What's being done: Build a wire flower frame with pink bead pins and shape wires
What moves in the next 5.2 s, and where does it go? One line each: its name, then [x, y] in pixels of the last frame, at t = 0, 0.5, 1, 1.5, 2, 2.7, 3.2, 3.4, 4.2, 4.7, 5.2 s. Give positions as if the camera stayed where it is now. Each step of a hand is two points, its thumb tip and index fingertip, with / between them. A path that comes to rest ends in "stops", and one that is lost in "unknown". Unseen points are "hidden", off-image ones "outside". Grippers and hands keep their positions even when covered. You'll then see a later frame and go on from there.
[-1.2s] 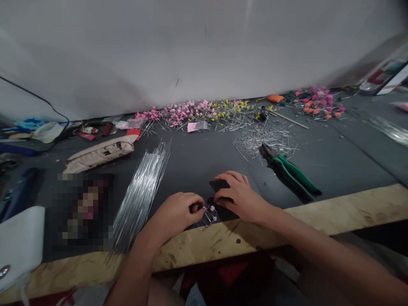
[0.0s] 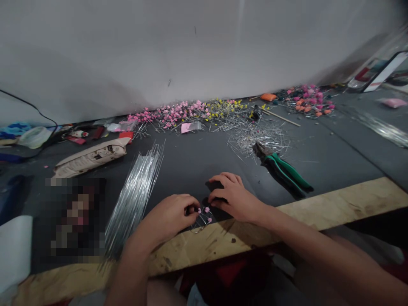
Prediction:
wire flower frame with pink beads: [204, 217] [203, 218] [204, 217] [203, 217] [199, 198] [197, 196] [197, 190] [198, 168] hidden hidden hidden
small pink bead pin: [199, 210] [199, 212] [200, 212] [200, 211] [188, 203] hidden hidden hidden hidden hidden hidden
left hand: [197, 213]/[202, 213] [198, 210]/[201, 215] [200, 211]/[202, 218] [199, 214]/[205, 212] [190, 209]/[193, 202] [182, 196]/[183, 192] [179, 194]/[183, 191] [177, 194]/[181, 192] [176, 194]/[180, 190] [141, 187]/[143, 184] [134, 200]/[130, 195]
right hand: [215, 202]/[210, 204] [214, 202]/[210, 203] [213, 204]/[210, 202] [215, 203]/[211, 200] [236, 190]/[230, 189] [239, 194]/[236, 193] [239, 183]/[237, 187] [236, 172]/[236, 176] [199, 114]/[201, 117] [201, 117]/[201, 113] [226, 136]/[224, 136]

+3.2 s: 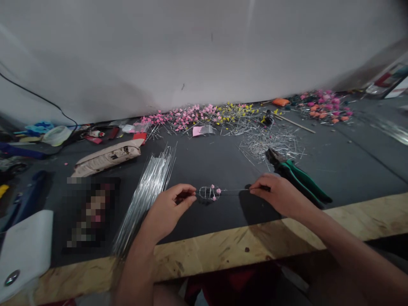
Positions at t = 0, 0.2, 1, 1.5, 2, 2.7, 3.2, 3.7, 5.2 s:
wire flower frame with pink beads: [210, 193] [212, 171] hidden hidden hidden hidden hidden hidden hidden
green-handled pliers: [294, 175] [294, 175] [294, 175] [294, 175] [294, 175] [289, 171] [304, 175] [262, 202] [249, 188]
single thin silver wire: hidden hidden hidden hidden hidden hidden [166, 173] [212, 172] [208, 170]
left hand: [194, 196]/[197, 193] [192, 197]/[194, 195] [190, 196]/[193, 192] [156, 187]/[156, 184] [148, 199]/[143, 194] [142, 194]/[140, 193] [163, 181]/[165, 178] [208, 179]/[209, 176] [200, 179]/[205, 172]
right hand: [253, 188]/[251, 192] [251, 177]/[250, 181] [212, 117]/[213, 120] [214, 120]/[213, 116] [241, 141]/[238, 140] [288, 185]/[296, 173] [299, 185]/[293, 179] [273, 222]/[262, 214] [254, 204]/[245, 196]

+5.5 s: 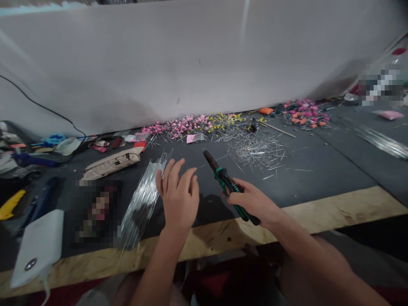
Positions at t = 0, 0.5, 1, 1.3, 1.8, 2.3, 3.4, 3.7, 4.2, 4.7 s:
green-handled pliers: [227, 183] [236, 182] [238, 182] [233, 186] [226, 188] stops
single thin silver wire: [196, 169] [201, 167] [203, 169] [205, 169] [203, 170] [202, 171] [204, 172] [203, 172] [201, 173] [199, 171]
left hand: [194, 179]/[198, 173] [205, 177]/[201, 170] [195, 173]/[196, 171] [196, 173]/[197, 171] [199, 176]/[199, 172] [203, 175]/[203, 170] [204, 173]/[206, 170] [203, 173]/[204, 171] [199, 175]/[200, 173] [193, 172]/[194, 172]
right hand: [229, 198]/[225, 194] [237, 197]/[234, 191] [240, 200]/[236, 194] [235, 204]/[228, 192] [231, 210]/[225, 201] [229, 210]/[225, 203] [221, 203]/[221, 199] [225, 204]/[224, 201] [224, 204]/[221, 201] [225, 204]/[220, 197]

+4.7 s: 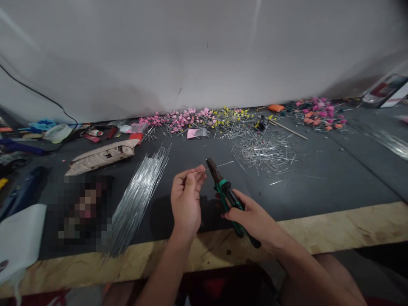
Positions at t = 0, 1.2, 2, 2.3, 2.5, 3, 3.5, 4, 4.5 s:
left hand: [191, 174]/[192, 173] [199, 186]/[209, 178] [200, 176]/[201, 176] stops
right hand: [227, 212]/[221, 203] [236, 210]/[231, 204] [237, 214]/[233, 213] [237, 214]/[232, 212] [237, 214]/[232, 212] [237, 213]/[233, 212] [238, 213]/[233, 209] [235, 211]/[228, 203] [233, 211]/[226, 204]

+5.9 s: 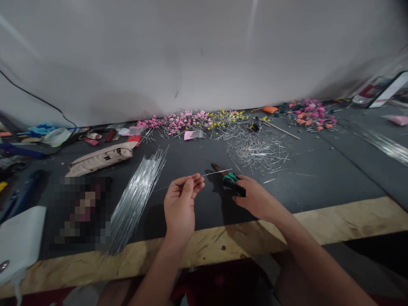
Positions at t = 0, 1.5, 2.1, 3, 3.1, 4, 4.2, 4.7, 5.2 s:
green-handled pliers: [232, 182] [226, 184] [233, 189] [226, 201] [226, 200] [225, 204] [222, 205] [219, 206] [215, 212]
single thin silver wire: [194, 178] [208, 182] [187, 176] [166, 179] [166, 179] [163, 172] [160, 175] [158, 175] [167, 162]
left hand: [191, 180]/[192, 180] [216, 188]/[216, 193] [195, 179]/[196, 180] [183, 174]/[185, 176] [184, 174]/[185, 176] [178, 176]/[178, 178] [176, 176]/[178, 177] [175, 175]/[176, 177] [176, 173]/[178, 174]
right hand: [236, 197]/[234, 193] [226, 199]/[226, 210] [240, 189]/[242, 186] [231, 216]/[221, 209] [231, 217]/[222, 209] [235, 226]/[219, 214] [231, 226]/[215, 210] [229, 228]/[213, 211] [230, 234]/[218, 231]

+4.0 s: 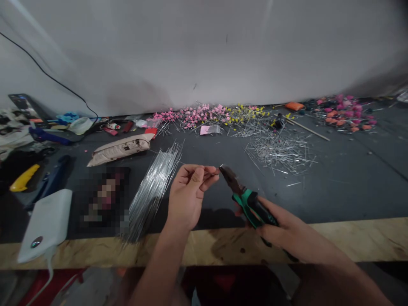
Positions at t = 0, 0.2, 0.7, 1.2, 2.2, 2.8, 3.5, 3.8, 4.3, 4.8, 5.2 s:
green-handled pliers: [249, 204] [245, 204] [242, 206] [237, 211] [240, 208] [237, 211] [239, 201] [239, 202] [238, 203] [238, 203] [237, 207]
single thin silver wire: [187, 165] [184, 168] [182, 167] [190, 154] [187, 154] [195, 153] [180, 159] [181, 161] [181, 160] [182, 162] [185, 152]
left hand: [203, 169]/[202, 172] [200, 169]/[202, 171] [199, 169]/[200, 171] [200, 167]/[201, 167] [197, 166]/[199, 165] [199, 166]/[201, 167] [193, 164]/[193, 163] [194, 164]/[194, 163] [193, 165]/[193, 163] [196, 166]/[195, 164] [201, 166]/[205, 167]
right hand: [260, 229]/[242, 214] [255, 228]/[237, 208] [252, 229]/[235, 209] [253, 235]/[240, 231] [254, 230]/[237, 218] [257, 237]/[234, 219] [248, 226]/[232, 206] [250, 228]/[232, 205] [249, 229]/[231, 208] [251, 228]/[237, 217] [248, 230]/[238, 221]

